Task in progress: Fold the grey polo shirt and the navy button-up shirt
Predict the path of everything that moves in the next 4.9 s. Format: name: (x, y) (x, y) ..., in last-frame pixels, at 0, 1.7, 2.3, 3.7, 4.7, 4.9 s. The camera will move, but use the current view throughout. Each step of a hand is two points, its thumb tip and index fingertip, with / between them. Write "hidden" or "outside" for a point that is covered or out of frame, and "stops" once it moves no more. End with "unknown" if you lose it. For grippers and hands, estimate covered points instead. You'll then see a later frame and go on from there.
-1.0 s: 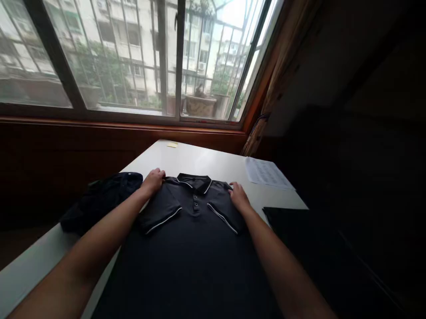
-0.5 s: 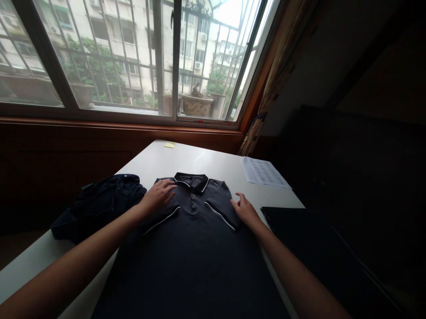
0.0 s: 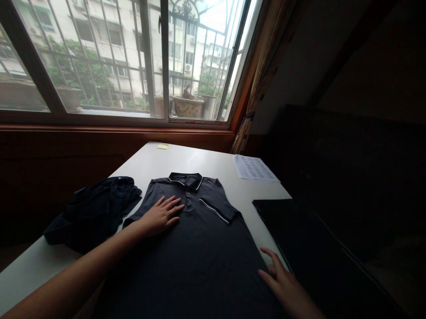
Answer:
grey polo shirt: (185, 245) (193, 242) (199, 237) (212, 252) (203, 249) (209, 249)
left hand: (179, 219)/(185, 206) (165, 175)/(162, 174) (148, 167)/(147, 169) outside (157, 179)/(156, 178) (148, 202)/(156, 202)
right hand: (263, 267)/(260, 249) (305, 316)/(293, 311) (287, 232)/(283, 226) (302, 246)/(310, 235) (259, 284)/(253, 258) (279, 273)/(272, 249)

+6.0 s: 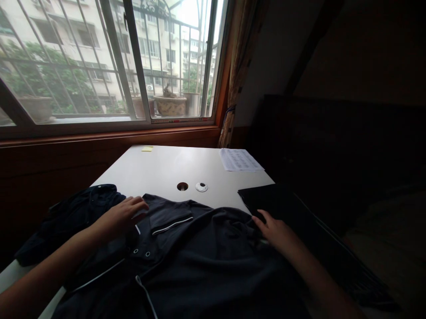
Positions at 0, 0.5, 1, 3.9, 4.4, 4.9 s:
grey polo shirt: (193, 261) (191, 256) (192, 231) hidden (190, 261) (185, 251)
left hand: (144, 214)/(149, 214) (165, 196)/(165, 198) (154, 182)/(153, 183) unknown
right hand: (253, 220)/(255, 216) (253, 221)/(253, 219) (243, 181)/(243, 173) unknown

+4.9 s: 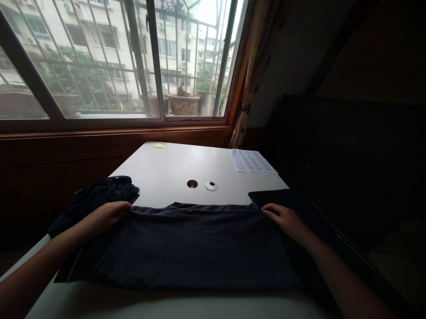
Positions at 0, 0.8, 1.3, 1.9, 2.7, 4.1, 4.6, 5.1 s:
grey polo shirt: (193, 245) (187, 248) (186, 247) (189, 244) (193, 240) (188, 244) (186, 248) (184, 252)
left hand: (129, 212)/(132, 213) (118, 219)/(122, 219) (122, 209)/(125, 209) (129, 209)/(137, 200) (178, 200)/(179, 201) (85, 263)/(97, 241) unknown
right hand: (265, 211)/(261, 212) (171, 219)/(167, 214) (174, 208)/(172, 202) (225, 220)/(225, 212) (257, 203)/(257, 204) (246, 247)/(242, 226) (246, 249)/(242, 229) (248, 259)/(243, 236)

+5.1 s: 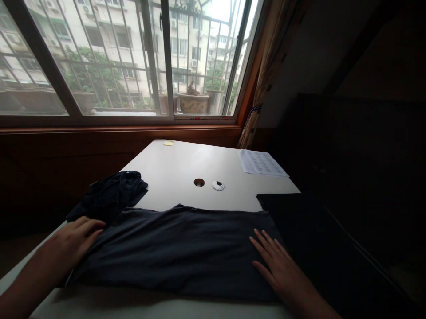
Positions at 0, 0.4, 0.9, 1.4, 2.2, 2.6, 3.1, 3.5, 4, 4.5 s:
grey polo shirt: (190, 248) (190, 248) (188, 250) (191, 247) (189, 248) (188, 247) (188, 246) (168, 248) (168, 248) (198, 251)
right hand: (254, 261)/(249, 238) (194, 239)/(189, 219) (182, 234)/(179, 213) (253, 237)/(252, 221) (298, 306)/(297, 290) (295, 296)/(288, 273) (291, 274)/(293, 252) (169, 282)/(168, 245) (216, 242)/(218, 222) (253, 245)/(250, 225)

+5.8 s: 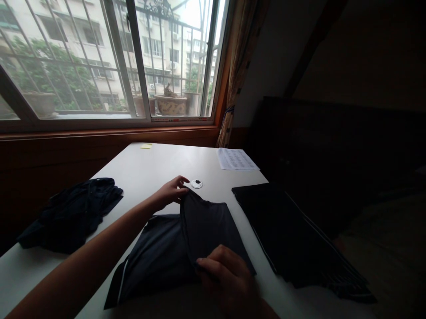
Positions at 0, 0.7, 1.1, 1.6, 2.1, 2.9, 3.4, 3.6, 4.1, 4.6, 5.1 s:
grey polo shirt: (185, 246) (166, 249) (168, 250) (168, 250) (168, 250) (168, 250) (173, 249) (176, 250) (201, 244) (202, 240) (209, 239)
left hand: (191, 190)/(189, 184) (143, 208)/(143, 201) (136, 214)/(139, 205) (174, 230)/(176, 211) (175, 256)/(181, 230) (150, 271)/(161, 246) (151, 223)/(158, 211) (153, 226)/(156, 220) (159, 306)/(145, 310) (181, 208)/(178, 195) (189, 208)/(184, 206)
right hand: (204, 272)/(198, 265) outside/(126, 314) (192, 261)/(187, 232) (197, 268)/(193, 236) (195, 244)/(194, 220) (214, 217)/(213, 206) (221, 271)/(219, 241) (230, 257)/(225, 235) (224, 201)/(223, 190) unknown

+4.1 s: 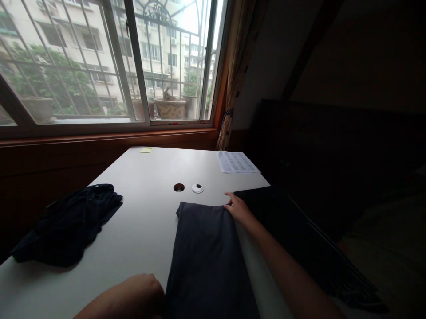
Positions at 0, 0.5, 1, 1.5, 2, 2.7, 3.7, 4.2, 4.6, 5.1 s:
grey polo shirt: (206, 257) (206, 252) (214, 253) (286, 248) (295, 224) (293, 223) (284, 223) (289, 224) (292, 222) (296, 228)
left hand: outside (183, 214)/(180, 201) (192, 215)/(186, 213) (231, 199)/(226, 199) (242, 183)/(240, 184) (272, 223)/(250, 204) (244, 191)/(232, 182) (254, 202)/(240, 192) (295, 252)/(289, 245) (276, 214)/(277, 206)

